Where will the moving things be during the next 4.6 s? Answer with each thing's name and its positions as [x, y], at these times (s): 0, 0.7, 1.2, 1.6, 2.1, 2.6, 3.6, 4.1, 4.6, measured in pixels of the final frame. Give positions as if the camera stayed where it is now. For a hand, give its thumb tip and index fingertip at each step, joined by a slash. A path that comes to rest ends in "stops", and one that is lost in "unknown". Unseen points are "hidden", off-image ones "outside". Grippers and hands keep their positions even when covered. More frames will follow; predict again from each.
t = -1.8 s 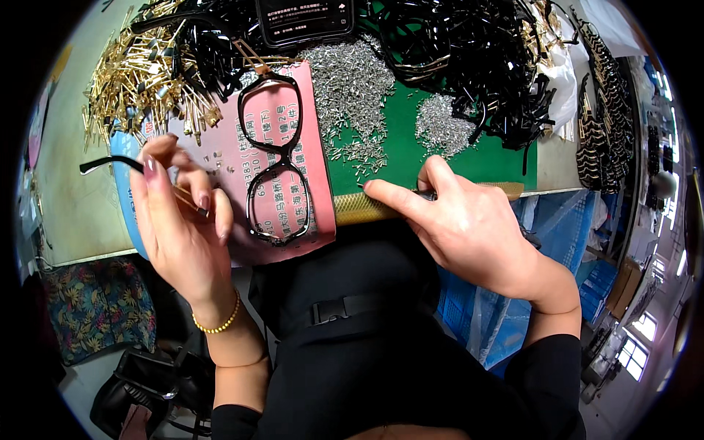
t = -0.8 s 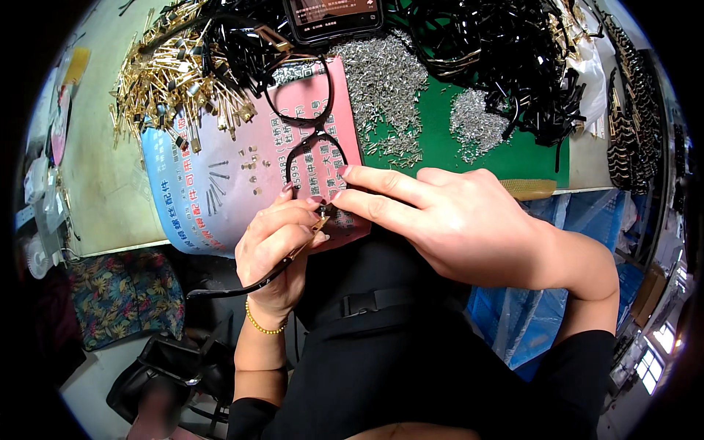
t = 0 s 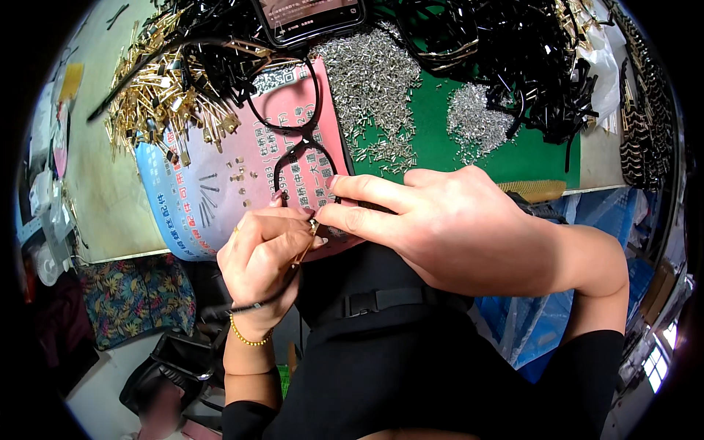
black eyeglass frame: [300, 137] [301, 140] [215, 263] [152, 238] [111, 218] stops
black and gold temple arm: [277, 291] [284, 301] [239, 325] [140, 256] [93, 205] stops
black electric screwdriver: [519, 202] [518, 202] [423, 208] [493, 55] [555, 80] [602, 175] [493, 186] [485, 193] [469, 223]
black and gold temple arm: hidden hidden hidden hidden hidden [572, 138] [361, 158] [346, 159] [372, 152]
left hand: [311, 234]/[304, 235] [314, 236]/[304, 235] [191, 317]/[189, 281] [111, 163]/[104, 167] [224, 94]/[209, 113] [204, 170]/[205, 143] [373, 210]/[377, 193] [365, 198]/[368, 182] [375, 192]/[379, 171]
right hand: [409, 231]/[345, 208] [398, 235]/[353, 205] [445, 200]/[429, 171] [496, 73]/[512, 59] [552, 84]/[555, 70] [566, 148]/[567, 128] [500, 203]/[484, 168] [498, 205]/[471, 170] [437, 223]/[404, 179]

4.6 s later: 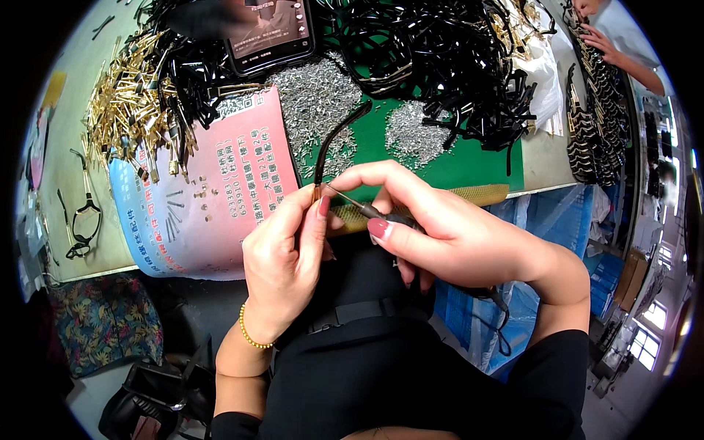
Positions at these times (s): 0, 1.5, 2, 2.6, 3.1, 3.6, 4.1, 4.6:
black electric screwdriver: [409, 227] [294, 139] [449, 211] [446, 217] [452, 218] [418, 200] [422, 192] [420, 194]
black and gold temple arm: [320, 170] [164, 149] [327, 311] [337, 314] [345, 313] [286, 280] [261, 277] [260, 266]
black and gold temple arm: hidden [224, 144] [417, 198] [416, 210] [419, 213] [310, 157] [294, 181] [309, 170]
left hand: [324, 206]/[327, 187] [157, 158]/[146, 168] [363, 251]/[367, 237] [369, 251]/[375, 237] [371, 254]/[380, 238] [328, 199]/[329, 190] [305, 209]/[313, 204] [308, 203]/[318, 184]
right hand: [378, 227]/[349, 193] [237, 166]/[268, 135] [404, 190]/[422, 184] [396, 215]/[405, 197] [402, 228]/[403, 196] [397, 214]/[392, 150] [435, 202]/[411, 171] [430, 196]/[399, 167]

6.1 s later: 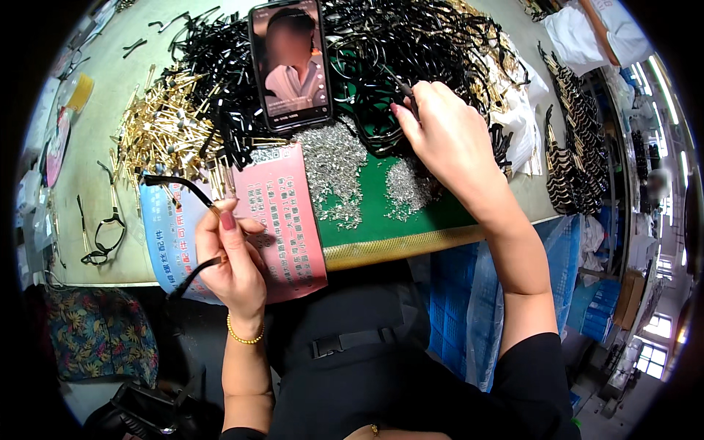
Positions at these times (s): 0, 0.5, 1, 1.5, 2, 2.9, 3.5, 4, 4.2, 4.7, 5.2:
black electric screwdriver: [411, 99] [397, 297] [402, 238] [398, 238] [372, 245] [360, 233] [438, 223] [417, 237] [417, 237] [413, 233] [424, 238]
black and gold temple arm: [205, 265] [206, 318] [261, 286] [171, 233] [248, 210] [273, 211] [286, 204] [154, 188] [155, 241] [196, 282] [246, 321]
black and gold temple arm: [198, 191] [151, 251] [290, 181] [176, 200] [253, 194] [278, 192] [287, 190] [237, 113] [237, 113] [237, 113] [215, 113]
black eyeglass frame: hidden [280, 241] [291, 242] [295, 240] [299, 293] [300, 292] [300, 291] [274, 222] [274, 222] [274, 222] [275, 201]
left hand: [225, 219]/[230, 199] [202, 250]/[203, 221] [283, 215]/[291, 205] [213, 207]/[210, 186] [276, 220]/[275, 206] [286, 220]/[290, 211] [291, 225]/[295, 209] [200, 171]/[197, 136] [164, 229]/[172, 200] [218, 282]/[212, 273] [293, 282]/[277, 280]
right hand: [401, 110]/[421, 105] [334, 259]/[339, 269] [397, 255]/[361, 233] [394, 254]/[352, 226] [375, 263]/[320, 240] [365, 249]/[310, 228] [339, 242]/[314, 206] [405, 250]/[374, 224] [409, 253]/[376, 227] [414, 249]/[371, 216] [364, 273]/[310, 253]

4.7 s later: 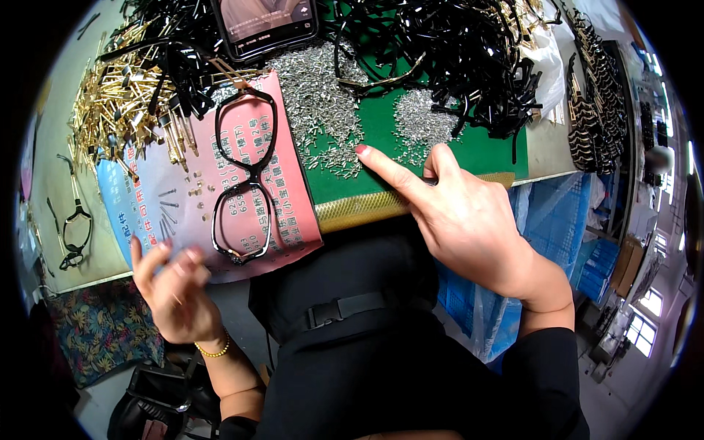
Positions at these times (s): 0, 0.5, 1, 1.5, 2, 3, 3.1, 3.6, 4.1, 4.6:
black electric screwdriver: [431, 181] [447, 189] [466, 198] [465, 191] [464, 184] [410, 222] [413, 221] [467, 183] [552, 136] [543, 94]
black and gold temple arm: [172, 262] [233, 299] [258, 335] [228, 283] [244, 298] [54, 226] stops
black and gold temple arm: [187, 47] [155, 51] [155, 61] [148, 64] [153, 63] [68, 178] [71, 172] stops
black eyeglass frame: [249, 176] [248, 150] [248, 152] [248, 142] [249, 144] [69, 237] stops
left hand: [194, 260]/[184, 252] [282, 249]/[261, 251] [275, 249]/[269, 244] [262, 232]/[255, 233] [268, 238]/[256, 238] [72, 207]/[63, 211] [70, 204]/[58, 209] [106, 158]/[103, 140] [171, 204]/[170, 175] [266, 209]/[260, 182]
right hand: [430, 200]/[377, 159] [370, 233]/[298, 212] [367, 233]/[295, 214] [362, 230]/[296, 208] [346, 226]/[300, 207] [401, 203]/[379, 191] [403, 204]/[380, 191] [438, 185]/[430, 168] [463, 92]/[461, 84] [449, 81]/[452, 76]

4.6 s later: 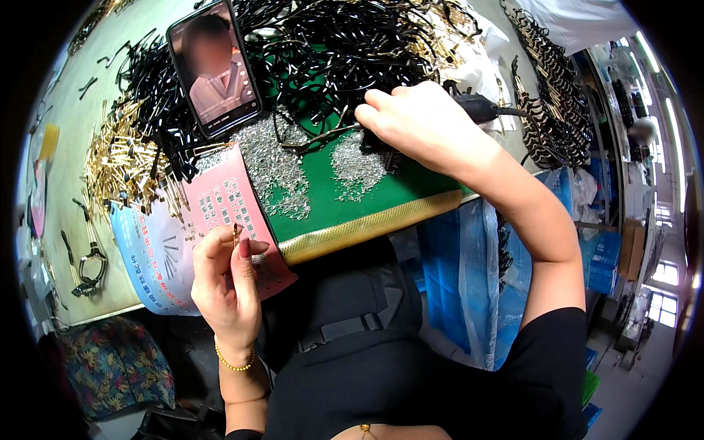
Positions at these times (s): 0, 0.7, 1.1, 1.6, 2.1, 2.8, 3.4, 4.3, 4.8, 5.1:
black electric screwdriver: [468, 109] [413, 209] [396, 227] [378, 211] [373, 210] [356, 242] [246, 199] [412, 206] [459, 200] [446, 186]
black and gold temple arm: hidden [354, 221] [343, 251] [318, 194] [274, 221] [285, 208] [148, 229] [168, 194] [164, 207] [187, 227]
left hand: [240, 248]/[234, 228] [334, 258]/[343, 224] [333, 271]/[344, 243] [323, 223]/[321, 192] [284, 246]/[285, 223] [284, 235]/[290, 221] [175, 240]/[158, 219] [161, 220]/[150, 211] [154, 200]/[144, 199] [174, 216]/[164, 221]
right hand: [380, 122]/[382, 117] [372, 217]/[372, 207] [359, 253]/[357, 236] [391, 215]/[358, 189] [389, 215]/[352, 190] [326, 247]/[304, 220] [250, 214]/[257, 196] [371, 232]/[360, 206] [431, 181]/[429, 177] [426, 184]/[428, 181]

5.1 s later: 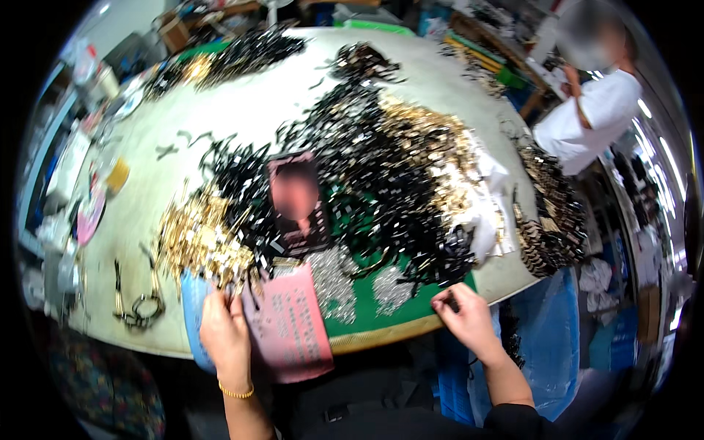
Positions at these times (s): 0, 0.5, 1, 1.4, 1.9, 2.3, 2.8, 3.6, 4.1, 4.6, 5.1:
black electric screwdriver: [453, 304] [430, 321] [422, 325] [408, 330] [411, 322] [399, 317] [395, 315] [404, 356] [341, 239] [356, 364] [399, 324]
black and gold temple arm: [253, 312] [291, 348] [334, 380] [335, 383] [335, 351] [336, 325] [316, 349] [355, 369] [258, 346] [260, 334] hidden
black and gold temple arm: hidden hidden hidden [393, 326] [349, 331] [355, 306] [339, 317] [351, 319] [262, 306] [270, 301] [361, 325]
black eyeglass frame: [360, 272] [360, 272] [360, 272] [360, 272] [360, 272] [360, 272] [360, 272] [360, 272] [332, 313] [306, 350] [302, 335]
left hand: [236, 299]/[227, 301] [252, 315]/[248, 315] [360, 361]/[365, 355] [364, 359]/[371, 345] [352, 349]/[355, 342] [361, 321]/[365, 320] [340, 336]/[345, 330] [336, 344]/[342, 322] [278, 324]/[278, 306] [275, 322]/[279, 308] [333, 339]/[342, 327]
right hand: [438, 303]/[440, 300] [407, 328]/[407, 325] [389, 331]/[392, 326] [379, 332]/[381, 329] [406, 329]/[402, 310] [409, 322]/[390, 305] [407, 322]/[383, 305] [374, 347]/[365, 331] [339, 248]/[356, 248] [336, 369]/[345, 359] [396, 340]/[366, 320]

